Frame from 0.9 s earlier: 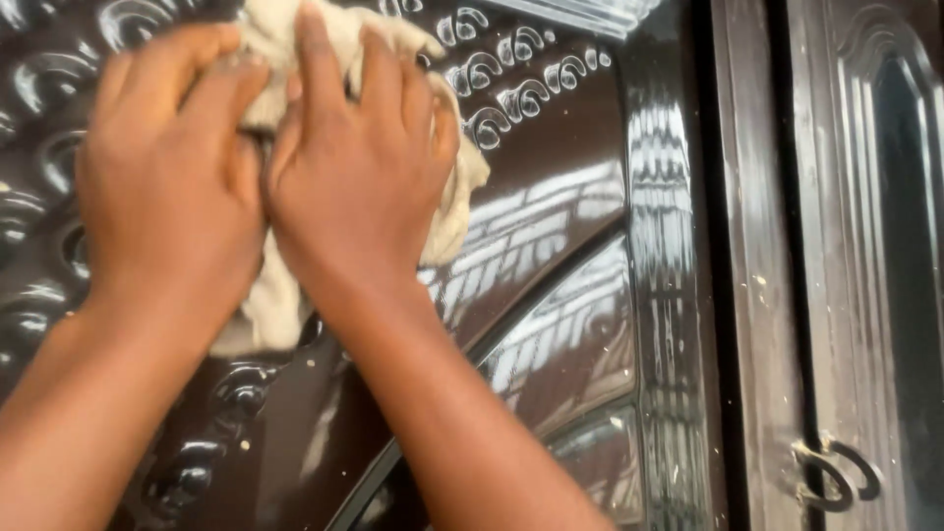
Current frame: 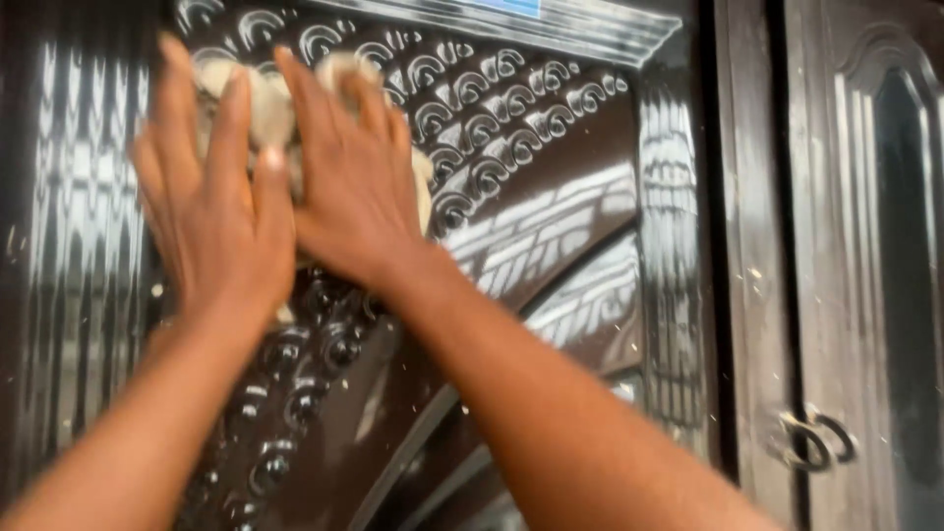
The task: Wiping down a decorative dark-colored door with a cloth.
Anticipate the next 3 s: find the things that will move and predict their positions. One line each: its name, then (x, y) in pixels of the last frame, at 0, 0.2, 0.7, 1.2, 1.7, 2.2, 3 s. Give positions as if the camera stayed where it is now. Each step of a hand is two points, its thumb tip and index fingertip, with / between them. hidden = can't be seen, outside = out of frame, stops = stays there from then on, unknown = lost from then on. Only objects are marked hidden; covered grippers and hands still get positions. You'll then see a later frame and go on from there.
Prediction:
beige cleaning cloth: (288, 155) (271, 119) (234, 251) (206, 363) (248, 118) (260, 312) (435, 151)
left hand: (270, 161)/(237, 87) (244, 69)/(227, 16) (162, 242)/(165, 192) (166, 374)/(125, 319) (216, 79)/(210, 34) (230, 321)/(218, 259) (457, 135)/(444, 108)
right hand: (267, 176)/(281, 54) (250, 115)/outside (194, 262)/(205, 193) (192, 395)/(144, 316) (233, 110)/(242, 23) (261, 338)/(246, 261) unknown

